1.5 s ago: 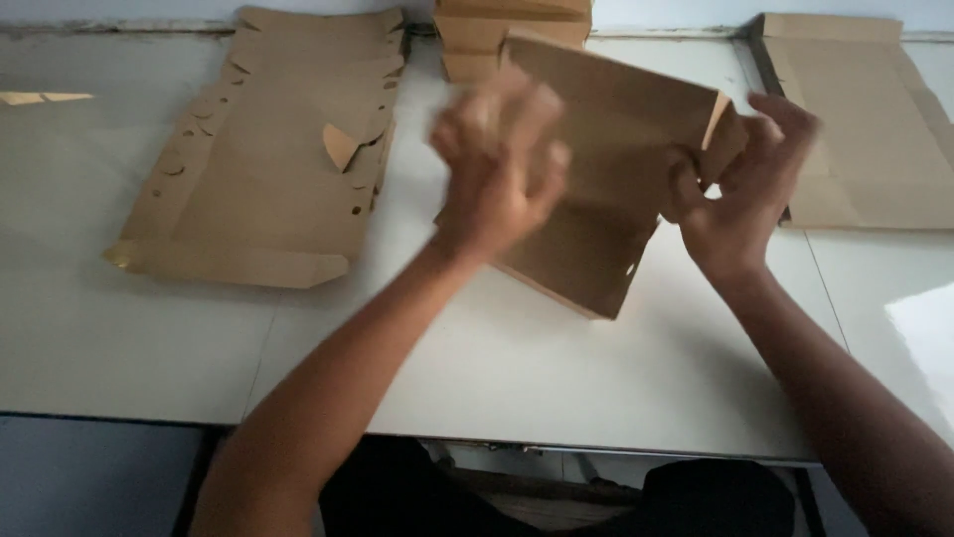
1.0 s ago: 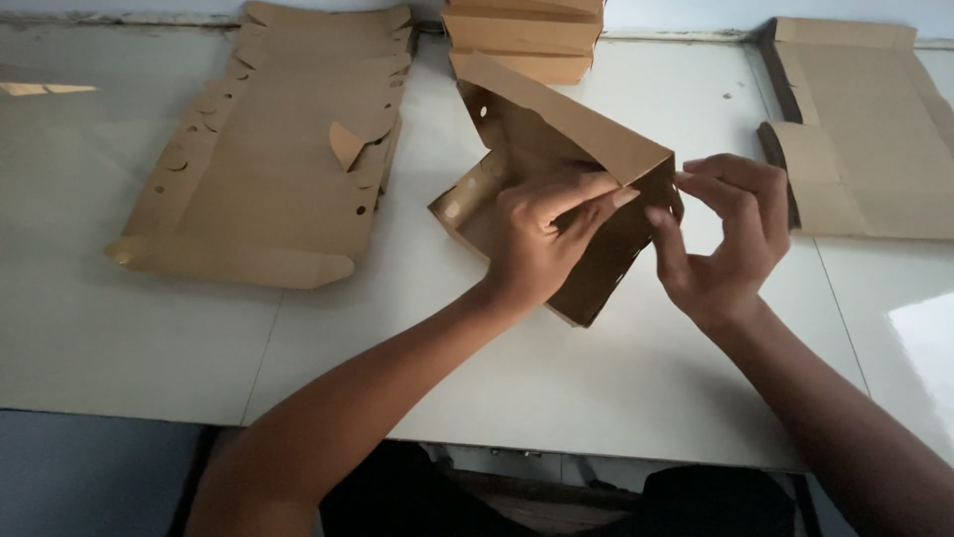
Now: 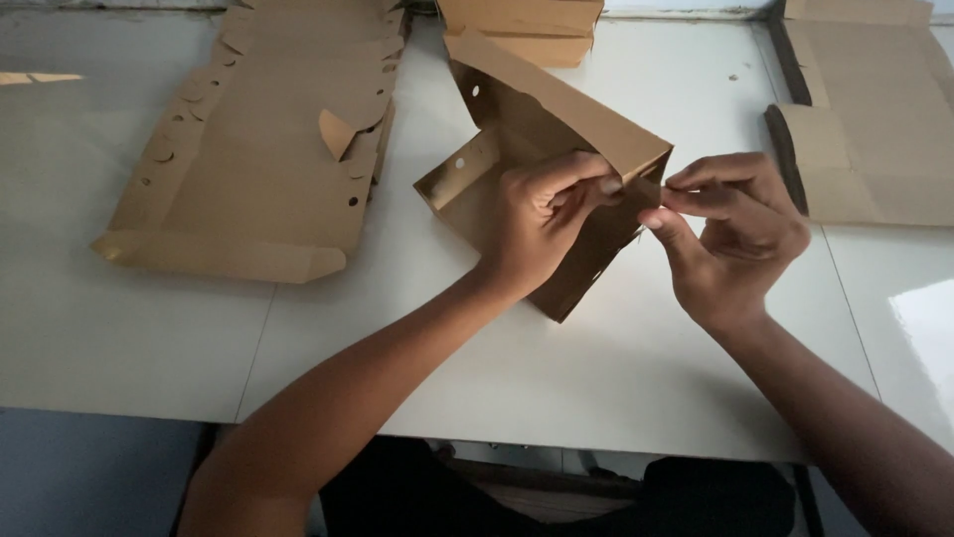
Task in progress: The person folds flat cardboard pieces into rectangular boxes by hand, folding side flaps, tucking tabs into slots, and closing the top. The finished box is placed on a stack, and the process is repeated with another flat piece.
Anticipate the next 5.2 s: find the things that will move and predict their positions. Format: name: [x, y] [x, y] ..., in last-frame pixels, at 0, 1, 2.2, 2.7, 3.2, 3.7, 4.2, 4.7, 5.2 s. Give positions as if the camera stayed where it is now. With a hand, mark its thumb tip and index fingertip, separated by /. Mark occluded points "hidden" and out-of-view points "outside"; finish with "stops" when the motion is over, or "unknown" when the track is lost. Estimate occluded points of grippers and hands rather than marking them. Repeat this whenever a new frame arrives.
brown cardboard clamshell box: [546, 172] [548, 166] [536, 163] [551, 158] [590, 148] [620, 158] [617, 156] [639, 142] [623, 168]
left hand: [614, 178]/[612, 192] [601, 179]/[622, 185] [619, 183]/[609, 193] [633, 206]/[670, 162] [597, 170]/[641, 158] [507, 121]/[522, 80] [516, 214]/[539, 113] [498, 135]/[544, 79] [530, 115]/[548, 77]
right hand: [642, 211]/[664, 202] [635, 210]/[660, 190] [637, 205]/[646, 191] [659, 189]/[677, 174] [711, 155]/[749, 82] [712, 131]/[712, 135] [686, 161]/[683, 153] [708, 138]/[689, 155] [737, 128]/[708, 145]

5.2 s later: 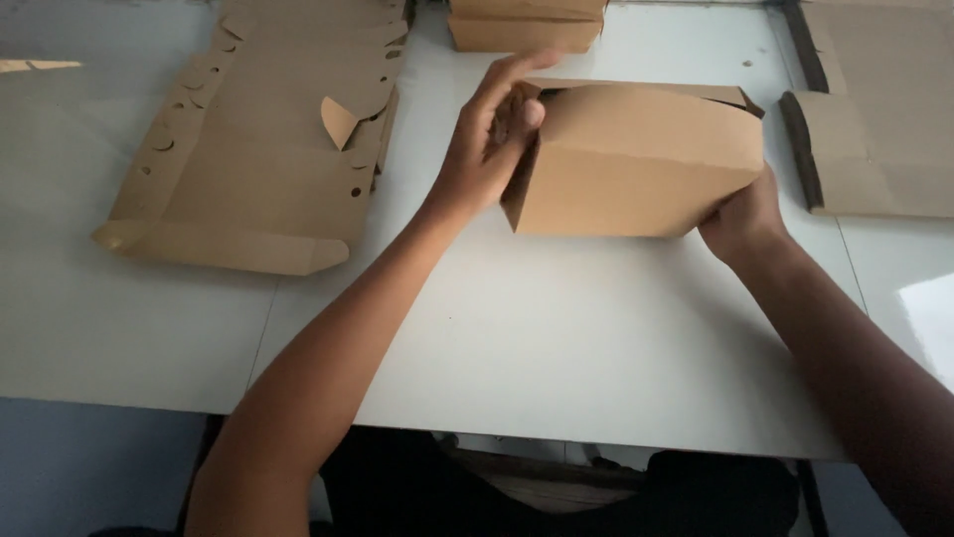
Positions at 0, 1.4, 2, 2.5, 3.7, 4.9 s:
left hand: [539, 102]/[557, 62] [550, 126]/[564, 105] [537, 119]/[558, 101] [538, 106]/[546, 100] [601, 161]/[599, 106] [518, 124]/[558, 83]
right hand: [753, 116]/[722, 134] [758, 102]/[737, 145] [750, 97]/[732, 140] [701, 134]/[744, 52] [734, 108]/[768, 43] [733, 108]/[719, 79]

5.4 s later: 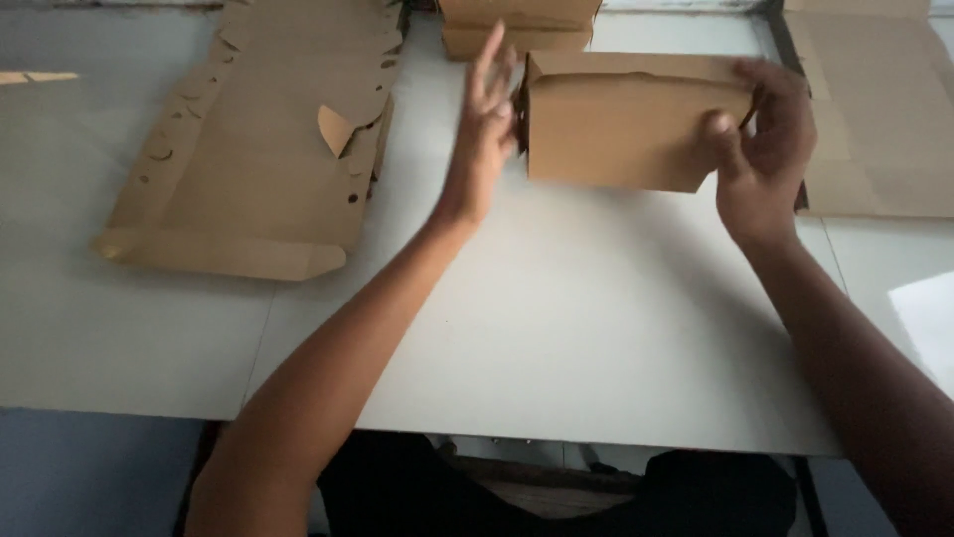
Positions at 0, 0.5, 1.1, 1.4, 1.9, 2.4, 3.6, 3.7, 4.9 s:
brown cardboard clamshell box: [634, 122] [640, 120] outside outside outside outside stops
die-cut cardboard box blank with tabs and holes: [268, 131] [268, 131] [268, 131] [268, 131] [268, 131] [284, 139] [590, 236] [595, 239] [604, 229]
left hand: [511, 103]/[493, 27] [549, 142]/[542, 127] [561, 180]/[543, 191] [560, 184]/[541, 193] [556, 183]/[538, 193] [552, 183]/[540, 197] [749, 426]/[715, 370] [704, 410]/[700, 344] [570, 320]/[569, 327]
right hand: [721, 117]/[741, 73] [704, 158]/[723, 99] [710, 37]/outside outside outside [340, 271]/[348, 270] [706, 309]/[684, 280] [690, 285]/[659, 251] [666, 288]/[655, 230]

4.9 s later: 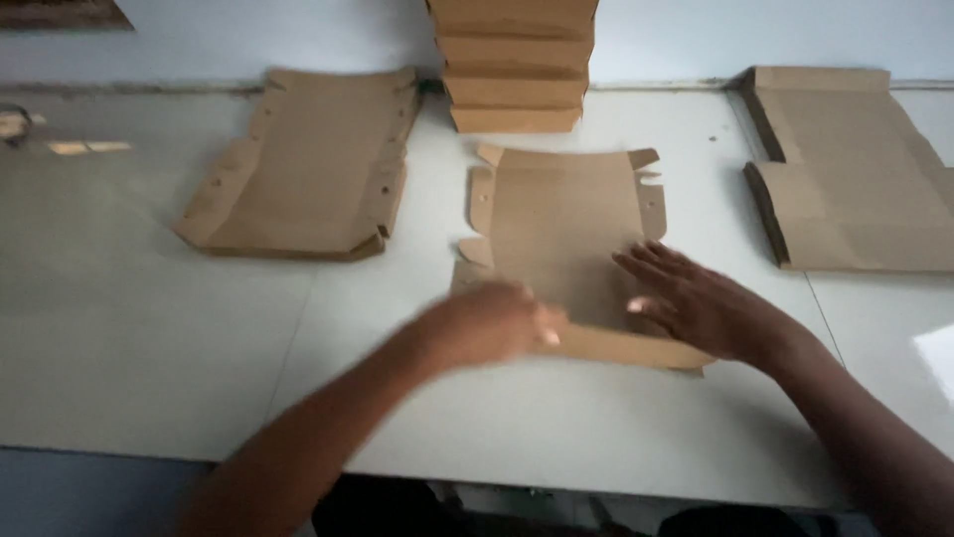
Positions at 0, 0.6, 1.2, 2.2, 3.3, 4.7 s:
left hand: [532, 335]/[534, 344] [574, 321]/[580, 267] [572, 346]/[574, 267] [557, 345]/[583, 297] [451, 227]/[523, 229] [543, 326]/[527, 241]
right hand: [620, 307]/[612, 257] [603, 335]/[596, 256] [595, 329]/[605, 247] [609, 391]/[583, 290] [662, 269]/[656, 247] [658, 332]/[650, 241]

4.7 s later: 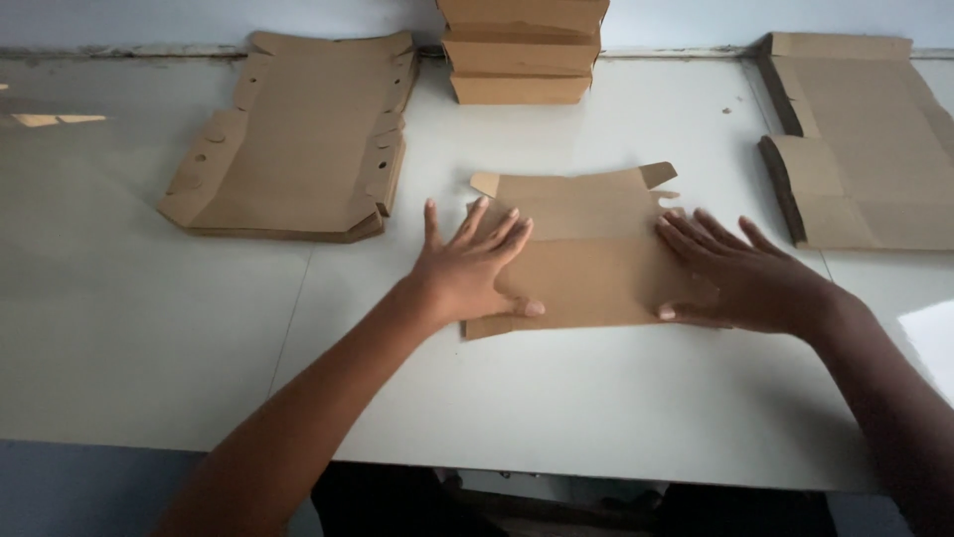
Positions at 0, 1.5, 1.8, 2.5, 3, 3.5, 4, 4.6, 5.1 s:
die-cut cardboard box blank with tabs and holes: [584, 254] [576, 297] [586, 304] [599, 317] [592, 320] [595, 318] [586, 262] [577, 263] [578, 264]
left hand: [547, 315]/[528, 223] [502, 215]/[489, 163] [508, 234]/[493, 150] [526, 239]/[528, 199] [547, 208]/[550, 186] [505, 200]/[488, 182] [539, 161]/[502, 165] [565, 246]/[559, 209] [579, 259]/[563, 215]
right hand: [666, 319]/[658, 224] [632, 494]/[620, 493] [607, 317]/[598, 318] [575, 228]/[567, 190] [575, 219]/[562, 189] [612, 194]/[610, 187] [685, 148]/[694, 156] [638, 253]/[622, 252] [573, 255]/[565, 200]

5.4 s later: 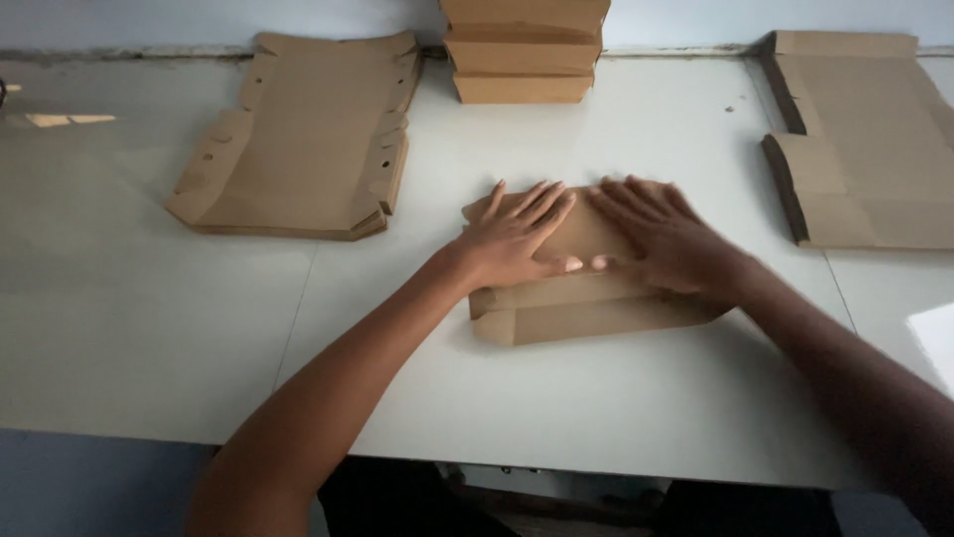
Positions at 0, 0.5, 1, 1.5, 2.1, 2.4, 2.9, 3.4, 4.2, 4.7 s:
die-cut cardboard box blank with tabs and holes: [587, 264] [588, 267] [588, 273] [585, 282] [578, 291] [590, 281] stops
left hand: [581, 266]/[573, 201] [538, 309]/[548, 204] [527, 160]/[517, 144] [493, 156]/[500, 119] [525, 198]/[528, 164] [524, 190]/[522, 156] [522, 196]/[519, 166] [525, 354]/[588, 267] [495, 310]/[584, 273] [501, 273]/[470, 265]
right hand: [590, 269]/[591, 196] [639, 285]/[630, 196] [689, 158]/[714, 135] [642, 204]/[647, 137] [618, 256]/[618, 204] [525, 474]/[462, 406] [527, 456]/[529, 431] [532, 437]/[501, 427] [530, 432]/[511, 428] [528, 425]/[498, 393]

